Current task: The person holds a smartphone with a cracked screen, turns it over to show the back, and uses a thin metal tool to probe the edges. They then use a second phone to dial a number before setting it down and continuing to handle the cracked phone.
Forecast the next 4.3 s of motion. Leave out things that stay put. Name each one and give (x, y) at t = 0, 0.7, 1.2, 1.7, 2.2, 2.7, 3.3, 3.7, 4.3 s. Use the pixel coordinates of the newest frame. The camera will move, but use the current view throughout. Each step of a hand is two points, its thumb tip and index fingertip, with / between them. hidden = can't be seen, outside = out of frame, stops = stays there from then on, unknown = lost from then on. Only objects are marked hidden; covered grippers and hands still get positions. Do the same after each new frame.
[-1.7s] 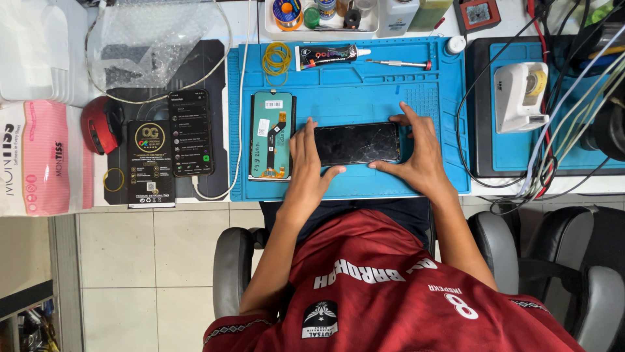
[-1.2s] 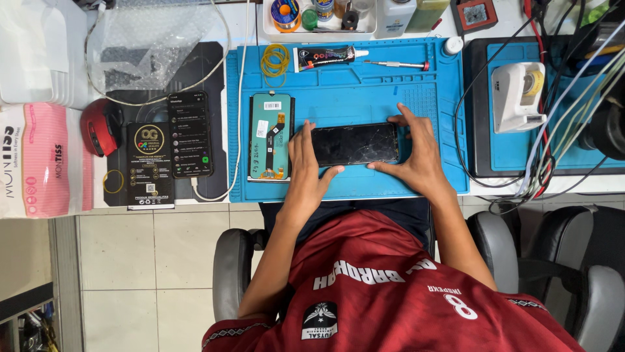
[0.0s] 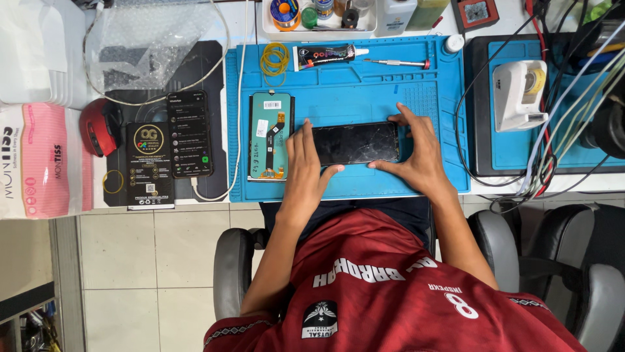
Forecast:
cracked smartphone with mint green back: (355, 143) (353, 125) (354, 127) (355, 128) (355, 128) (354, 122) (355, 120) (359, 121) (358, 114)
left hand: (344, 168)/(305, 122) (342, 148)/(299, 99) (342, 149)/(310, 102) (340, 151)/(311, 105) (331, 148)/(308, 106) (336, 123)/(322, 96) (337, 134)/(342, 123) (337, 136)/(337, 118) (344, 126)/(357, 124)
right hand: (370, 169)/(399, 104) (372, 148)/(406, 90) (379, 141)/(394, 98) (379, 140)/(396, 98) (383, 136)/(395, 100) (371, 154)/(377, 138) (368, 144)/(365, 140) (371, 143)/(367, 140) (364, 147)/(361, 119)

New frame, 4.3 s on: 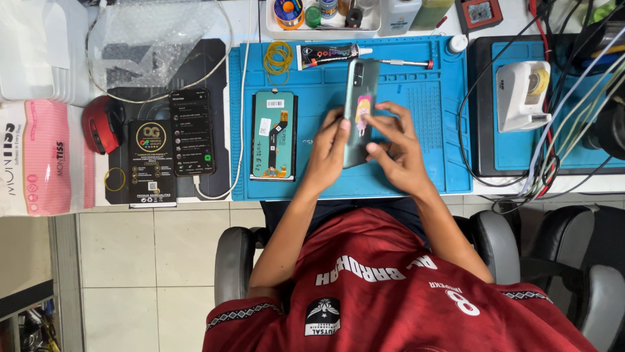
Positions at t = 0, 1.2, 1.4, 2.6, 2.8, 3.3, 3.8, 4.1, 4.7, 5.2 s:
cracked smartphone with mint green back: (360, 112) (361, 111) (361, 111) (351, 118) (353, 117) (356, 114) (369, 135) (372, 135) (343, 141) (353, 151)
left hand: (346, 124)/(359, 122) (332, 119)/(355, 117) (339, 120)/(359, 117) (343, 115)/(347, 101) (340, 114)/(348, 100) (341, 126)/(341, 95) (352, 154)/(350, 134) (350, 157)/(333, 96) (327, 120)/(323, 103) (350, 141)/(345, 99)
right hand: (366, 146)/(363, 118) (374, 137)/(377, 113) (376, 137)/(375, 113) (367, 142)/(351, 147) (368, 142)/(352, 145) (378, 137)/(363, 138) (407, 114)/(398, 117) (409, 113)/(406, 113) (367, 155)/(361, 132) (361, 150)/(360, 133)

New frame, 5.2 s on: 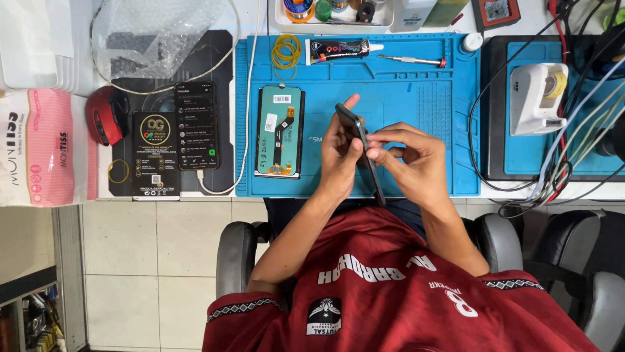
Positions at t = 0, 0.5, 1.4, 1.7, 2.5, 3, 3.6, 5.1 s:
left hand: (360, 144)/(355, 99) (359, 131)/(355, 94) (368, 135)/(359, 95) (370, 134)/(361, 93) (361, 123)/(357, 92) (366, 125)/(359, 93) (366, 125)/(357, 94) (371, 123)/(363, 94)
right hand: (370, 153)/(369, 135) (370, 150)/(372, 137) (379, 149)/(381, 139) (381, 143)/(381, 133) (381, 135)/(384, 127) (378, 132)/(378, 126) (379, 127)/(380, 130) (384, 129)/(383, 135)

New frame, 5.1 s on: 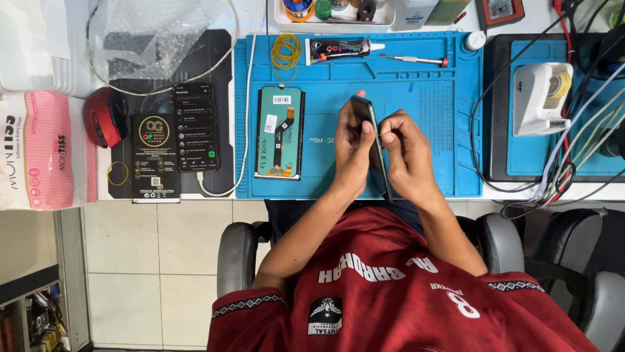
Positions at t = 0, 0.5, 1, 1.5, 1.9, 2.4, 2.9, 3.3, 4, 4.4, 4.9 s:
cracked smartphone with mint green back: (373, 148) (373, 148) (375, 146) (377, 147) (377, 147) (375, 145) (374, 147) (373, 146) (374, 145) (366, 141) (362, 140)
small SIM tray: hidden hidden hidden hidden hidden (394, 137) (427, 114) (394, 125) (399, 125) (394, 136) hidden
left hand: (371, 123)/(362, 94) (370, 122)/(363, 94) (383, 124)/(359, 89) (384, 126)/(357, 89) (389, 129)/(360, 89) (390, 126)/(350, 86) (383, 127)/(349, 88) (379, 126)/(348, 88) (384, 124)/(349, 87) (365, 115)/(344, 86) (356, 115)/(339, 88)
right hand: (383, 129)/(383, 135) (380, 134)/(382, 128) (395, 131)/(393, 131) (394, 140)/(391, 117) (393, 150)/(396, 139) (396, 141)/(398, 141) (430, 111)/(427, 94) (402, 127)/(395, 117) (411, 102)/(411, 106) (399, 136)/(395, 130) (405, 136)/(394, 123)

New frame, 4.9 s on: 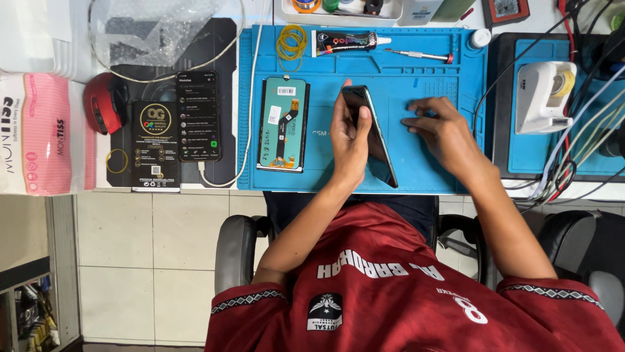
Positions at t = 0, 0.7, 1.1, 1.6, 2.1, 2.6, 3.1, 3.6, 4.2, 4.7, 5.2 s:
small SIM tray: hidden hidden hidden hidden hidden (374, 55) (368, 59) (424, 64) (569, 113) (563, 115) (568, 123)
left hand: (367, 109)/(350, 82) (352, 106)/(342, 85) (345, 107)/(344, 90) (350, 106)/(344, 86) (351, 106)/(348, 89) (350, 105)/(351, 92) (350, 104)/(351, 93) (348, 102)/(353, 94) stops
right hand: (414, 132)/(405, 119) (400, 99)/(385, 93) (370, 78)/(361, 67) (363, 68)/(362, 62) (374, 78)/(358, 65) (379, 57)/(374, 46) (378, 64)/(368, 57) (426, 65)/(427, 59) (577, 116)/(576, 113) (572, 113)/(564, 116) (579, 119)/(566, 125)

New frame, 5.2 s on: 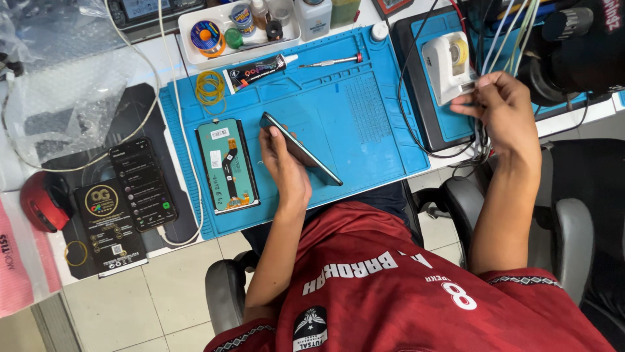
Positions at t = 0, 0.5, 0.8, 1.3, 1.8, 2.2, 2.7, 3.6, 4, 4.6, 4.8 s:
thin metal tool: hidden hidden hidden (464, 102) (453, 120) (308, 139) (305, 141) (303, 137) stops
left hand: (272, 129)/(279, 124) (272, 129)/(279, 125) (272, 129)/(279, 125) (273, 129)/(280, 125) (275, 130)/(276, 118) (290, 130)/(276, 107) (292, 132)/(277, 108) (295, 139)/(275, 108) (298, 136)/(274, 106) (299, 135)/(275, 107) (297, 131)/(275, 107)
right hand: (482, 79)/(474, 87) (488, 83)/(475, 96) (479, 91)/(470, 98) (471, 97)/(464, 106) (455, 101)/(460, 115) (313, 137)/(312, 141) (308, 136)/(309, 140) stops

